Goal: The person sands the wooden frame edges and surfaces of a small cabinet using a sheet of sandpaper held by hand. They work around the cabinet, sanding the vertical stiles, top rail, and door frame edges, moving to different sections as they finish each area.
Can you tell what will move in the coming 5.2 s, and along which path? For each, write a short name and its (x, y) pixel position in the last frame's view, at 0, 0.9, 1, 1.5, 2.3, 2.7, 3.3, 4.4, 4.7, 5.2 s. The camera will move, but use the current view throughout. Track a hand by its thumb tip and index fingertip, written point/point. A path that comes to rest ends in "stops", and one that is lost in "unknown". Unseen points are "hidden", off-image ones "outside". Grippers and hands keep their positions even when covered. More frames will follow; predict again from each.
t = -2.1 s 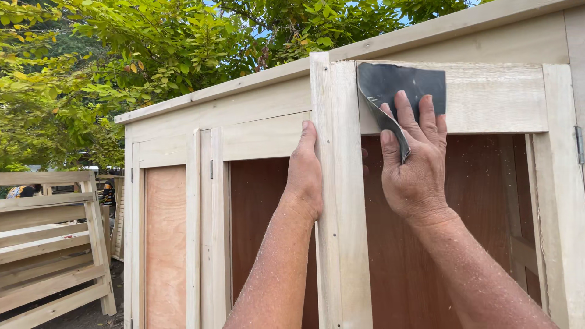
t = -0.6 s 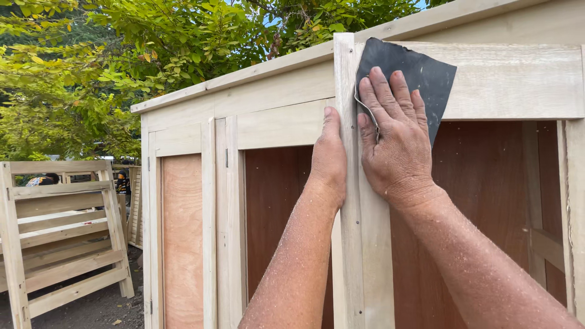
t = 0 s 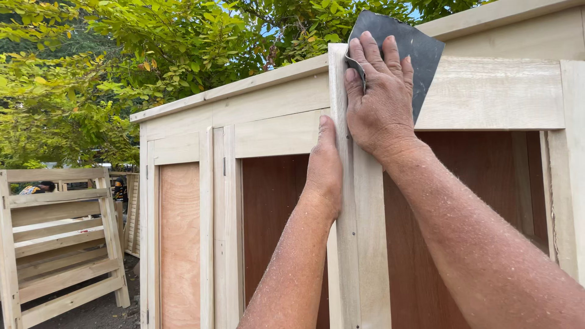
dark grey sandpaper sheet: (395, 59) (419, 64) (500, 56) (386, 73) (542, 99) (493, 91) (542, 96) (560, 77) (417, 89) (498, 81)
wooden cabinet door frame with raised edge strip: (462, 94) (476, 93) (463, 91) (477, 91) (467, 95) (463, 94) (462, 96) (463, 97) (476, 97) (466, 95)
left hand: (324, 120)/(359, 129) (334, 116)/(359, 130) (336, 117)/(355, 135) (323, 122)/(350, 139) (322, 123)/(349, 141) (307, 120)/(349, 133) (304, 124)/(348, 136) (312, 121)/(346, 138) (308, 120)/(344, 140) (307, 119)/(338, 137)
right hand: (351, 70)/(356, 41) (394, 98)/(392, 69) (463, 79)/(472, 47) (375, 114)/(368, 83) (501, 109)/(518, 86) (464, 115)/(466, 86) (494, 109)/(504, 79) (512, 97)/(530, 66) (381, 120)/(387, 87) (450, 98)/(460, 70)

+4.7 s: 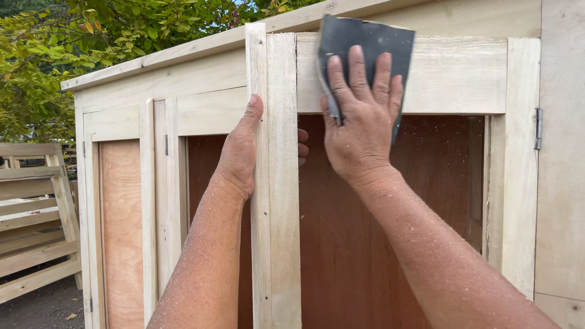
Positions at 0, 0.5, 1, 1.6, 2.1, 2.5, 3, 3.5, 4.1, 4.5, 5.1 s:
dark grey sandpaper sheet: (366, 69) (441, 64) (496, 71) (464, 86) (551, 83) (443, 79) (497, 68) (359, 101) (366, 82) (363, 99) (350, 150)
wooden cabinet door frame with raised edge strip: (407, 75) (398, 73) (399, 80) (415, 89) stops
left hand: (251, 95)/(294, 119) (250, 95)/(288, 115) (279, 114)/(258, 105) (322, 152)/(298, 129) (341, 153)/(321, 120) (336, 152)/(319, 121) (339, 147)/(310, 120) (330, 154)/(305, 127) (322, 160)/(311, 133) (313, 170)/(312, 147) (301, 175)/(316, 158)
right hand: (330, 99)/(337, 64) (397, 80)/(408, 50) (444, 80)/(460, 54) (411, 98)/(430, 69) (498, 91)/(518, 62) (417, 107)/(416, 81) (461, 100)/(466, 72) (344, 135)/(339, 101) (329, 106)/(338, 74) (328, 121)/(334, 90) (321, 173)/(322, 144)

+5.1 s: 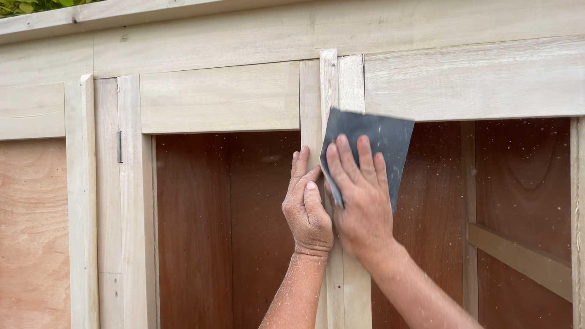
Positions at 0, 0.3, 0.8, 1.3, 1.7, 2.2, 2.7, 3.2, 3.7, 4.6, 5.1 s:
dark grey sandpaper sheet: (367, 154) (360, 133) (356, 110) (363, 92) (360, 82) (358, 194) (361, 231) (359, 259) (355, 285) (357, 188) (379, 231)
left hand: (309, 184)/(322, 164) (305, 187)/(313, 160) (304, 188)/(310, 158) (306, 189)/(310, 160) (312, 188)/(316, 158) (285, 184)/(297, 154) (294, 192)/(307, 161) (307, 178)/(321, 157) (305, 200)/(320, 182) (335, 189)/(347, 162) (343, 197)/(341, 158)
right hand: (331, 182)/(332, 147) (327, 164)/(326, 130) (320, 148)/(319, 102) (323, 117)/(329, 81) (324, 107)/(321, 68) (331, 218)/(324, 184) (329, 256)/(330, 219) (328, 287)/(323, 250) (320, 310)/(322, 271) (336, 231)/(348, 189) (372, 226)/(375, 196)

